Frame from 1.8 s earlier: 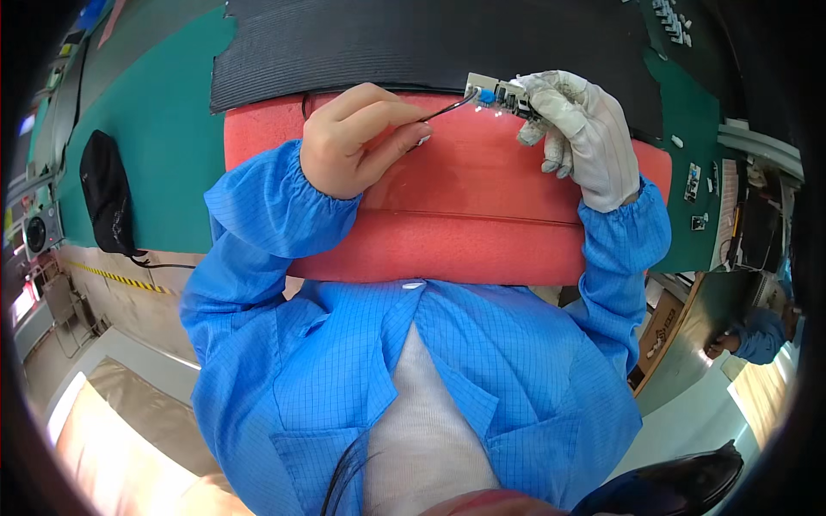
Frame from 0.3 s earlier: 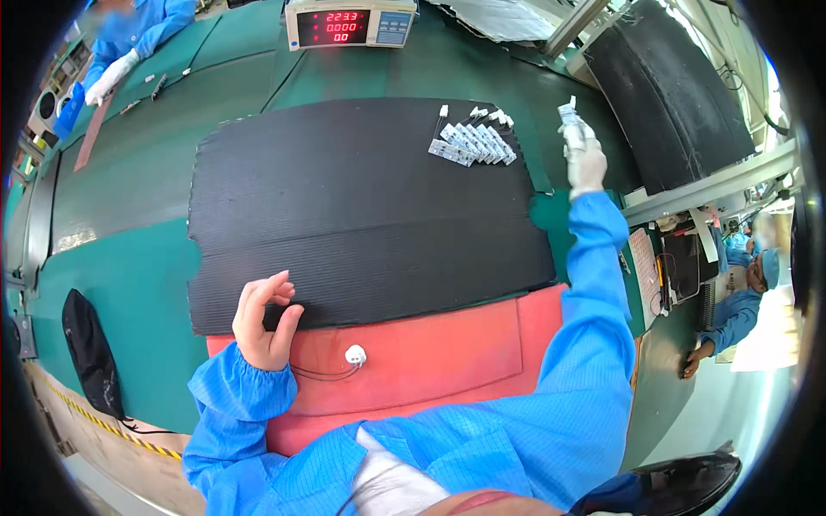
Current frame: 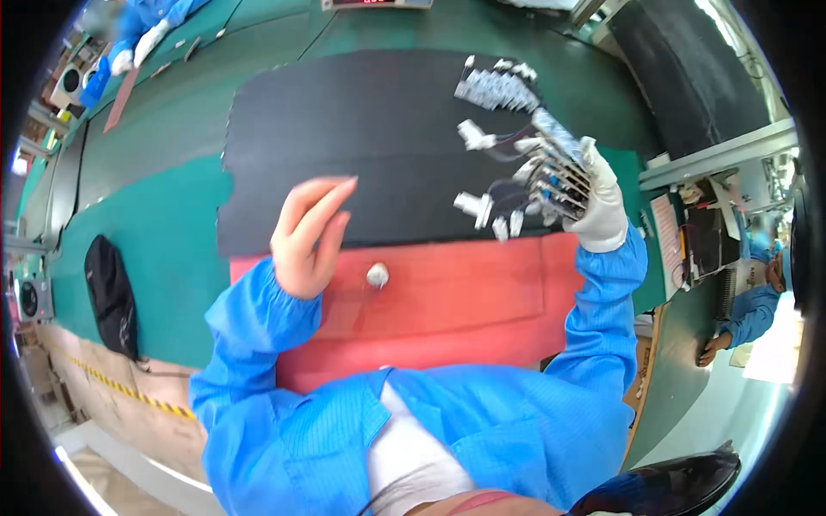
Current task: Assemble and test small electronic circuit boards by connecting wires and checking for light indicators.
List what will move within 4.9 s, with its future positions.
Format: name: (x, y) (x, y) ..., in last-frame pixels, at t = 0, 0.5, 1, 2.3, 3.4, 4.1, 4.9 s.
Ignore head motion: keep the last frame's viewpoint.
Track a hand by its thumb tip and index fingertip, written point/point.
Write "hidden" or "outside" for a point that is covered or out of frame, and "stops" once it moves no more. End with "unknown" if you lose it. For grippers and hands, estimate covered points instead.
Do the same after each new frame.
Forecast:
bunch of wired LED circuit boards: (552, 168) (448, 252) (445, 264) (433, 284) (459, 282) (428, 268) (423, 272)
left hand: (341, 212)/(350, 181) (397, 256)/(408, 252) (379, 242)/(382, 233) (376, 281)/(386, 270) (381, 267)/(382, 261) (397, 278)/(395, 266) (383, 278)/(385, 269)
right hand: (591, 130)/(536, 123) (482, 191)/(441, 200) (474, 208)/(434, 232) (463, 236)/(452, 273) (482, 222)/(456, 245) (471, 215)/(440, 240) (465, 280)/(460, 240)

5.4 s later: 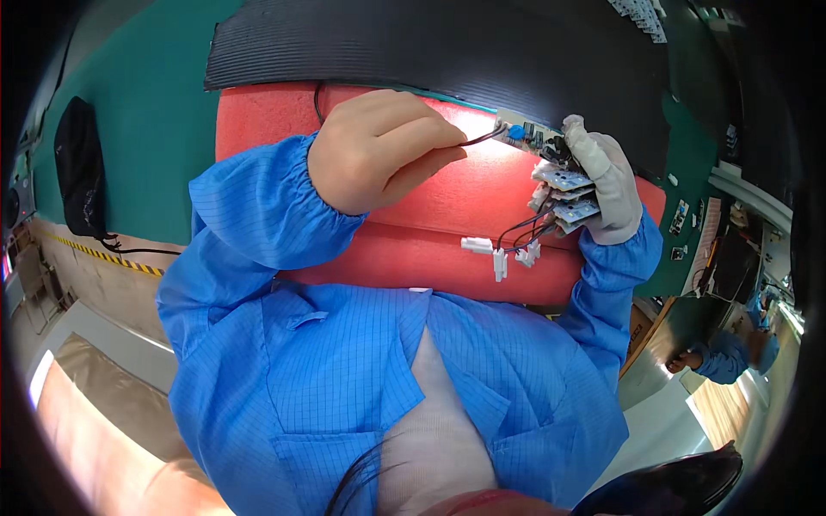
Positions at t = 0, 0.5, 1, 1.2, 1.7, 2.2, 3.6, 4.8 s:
bunch of wired LED circuit boards: (558, 178) (570, 174) (568, 141) (555, 159) (557, 192) (566, 185) (573, 133) (544, 174)
left hand: (452, 154)/(455, 138) (451, 150)/(469, 135) (363, 18)/(373, 1) (469, 149)/(492, 130) (485, 170)/(493, 125) (465, 136)/(467, 119) (458, 155)/(458, 138) (449, 148)/(472, 121)
right hand: (577, 130)/(549, 165) (598, 126)/(554, 145) (616, 129)/(561, 88) (588, 154)/(547, 102) (592, 162)/(544, 97) (555, 189)/(565, 116) (631, 128)/(574, 99) (560, 147)/(534, 124)

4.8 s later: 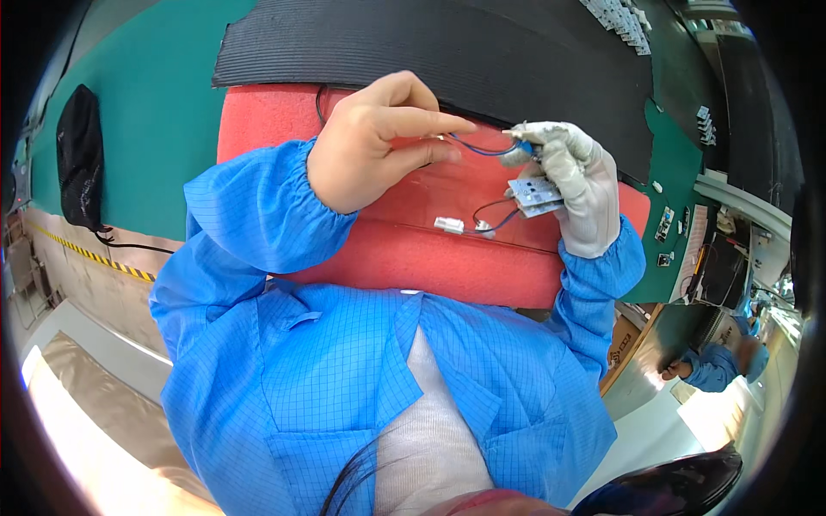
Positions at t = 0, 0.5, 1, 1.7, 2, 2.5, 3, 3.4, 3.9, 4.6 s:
bunch of wired LED circuit boards: (533, 174) (552, 196) (550, 186) (559, 178) (564, 172) (548, 142) (536, 181) (549, 198) (550, 175) (560, 167)
left hand: (445, 150)/(467, 125) (444, 157)/(458, 136) (457, 167)/(464, 143) (450, 159)/(454, 132) (458, 159)/(456, 141) (409, 54)/(420, 44) (443, 123)/(457, 112) (452, 145)/(459, 132) (455, 159)/(456, 140) (452, 154)/(458, 131)
right hand: (548, 149)/(524, 130) (557, 208)/(571, 165) (569, 141)/(544, 142) (581, 135)/(556, 131) (600, 136)/(555, 131) (582, 157)/(562, 96) (551, 169)/(527, 139) (553, 214)/(565, 169) (577, 140)/(549, 137) (594, 134)/(561, 130)

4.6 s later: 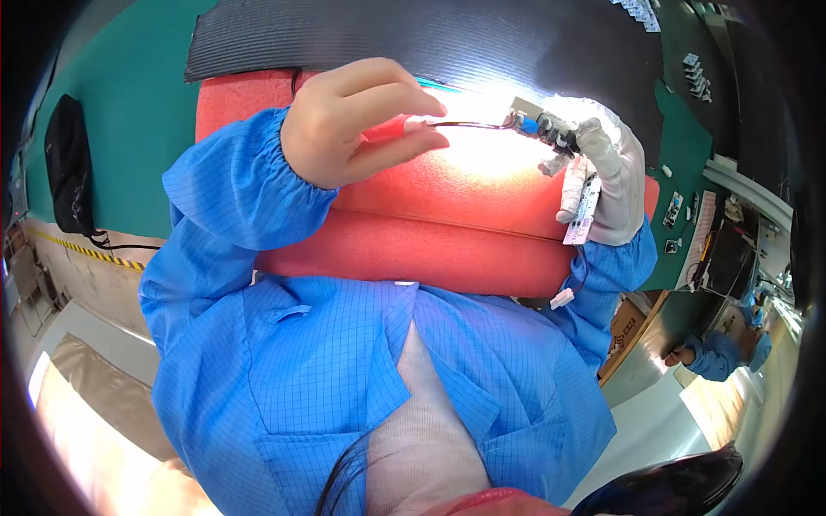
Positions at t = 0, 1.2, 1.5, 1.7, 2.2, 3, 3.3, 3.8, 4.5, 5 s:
bunch of wired LED circuit boards: (555, 148) (555, 167) (539, 125) (533, 132) (539, 164) (529, 118) (531, 120) (530, 117) (527, 121) (524, 120)
left hand: (432, 137)/(436, 111) (445, 150)/(472, 135) (437, 135)/(431, 113) (427, 136)/(421, 118) (424, 139)/(418, 124) (429, 143)/(432, 120) (421, 139)/(435, 118) (425, 144)/(431, 118) (417, 140)/(428, 118) unknown
right hand: (594, 112)/(558, 107) (559, 234)/(567, 176) (537, 166)/(538, 112) (529, 173)/(535, 123) (546, 183)/(564, 138) (573, 112)/(545, 106) (580, 111)/(546, 106) (584, 113)/(550, 108) (576, 113)/(547, 104) (574, 109)/(541, 104)

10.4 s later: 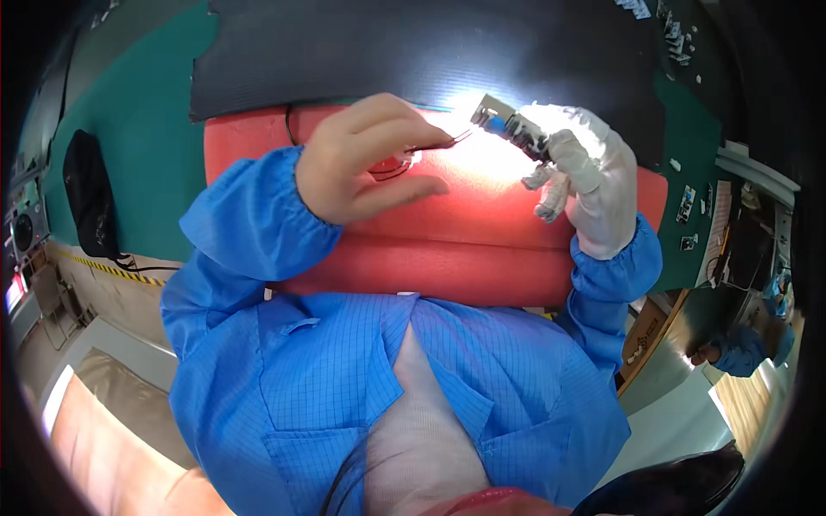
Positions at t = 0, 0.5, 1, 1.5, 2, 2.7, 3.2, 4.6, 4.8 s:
bunch of wired LED circuit boards: (510, 128) outside hidden hidden hidden hidden hidden hidden hidden
bunch of wired LED circuit boards: (675, 39) (675, 39) (675, 39) (675, 39) (675, 39) (675, 39) (675, 39) (654, 10) (667, 14)
left hand: (433, 183)/(442, 145) outside (535, 197)/(565, 172) (512, 278)/(536, 259) (494, 290)/(524, 278) (498, 289)/(519, 276) (513, 277)/(523, 270) (498, 287)/(513, 277) (500, 286)/(514, 275)
right hand: (566, 130)/(537, 121) (644, 168)/(608, 141) (601, 350)/(587, 356) (585, 333)/(577, 325) (592, 288)/(587, 267) (602, 246)/(596, 221) (681, 347)/(687, 319) (661, 12)/(668, 19) (673, 21)/(675, 26)

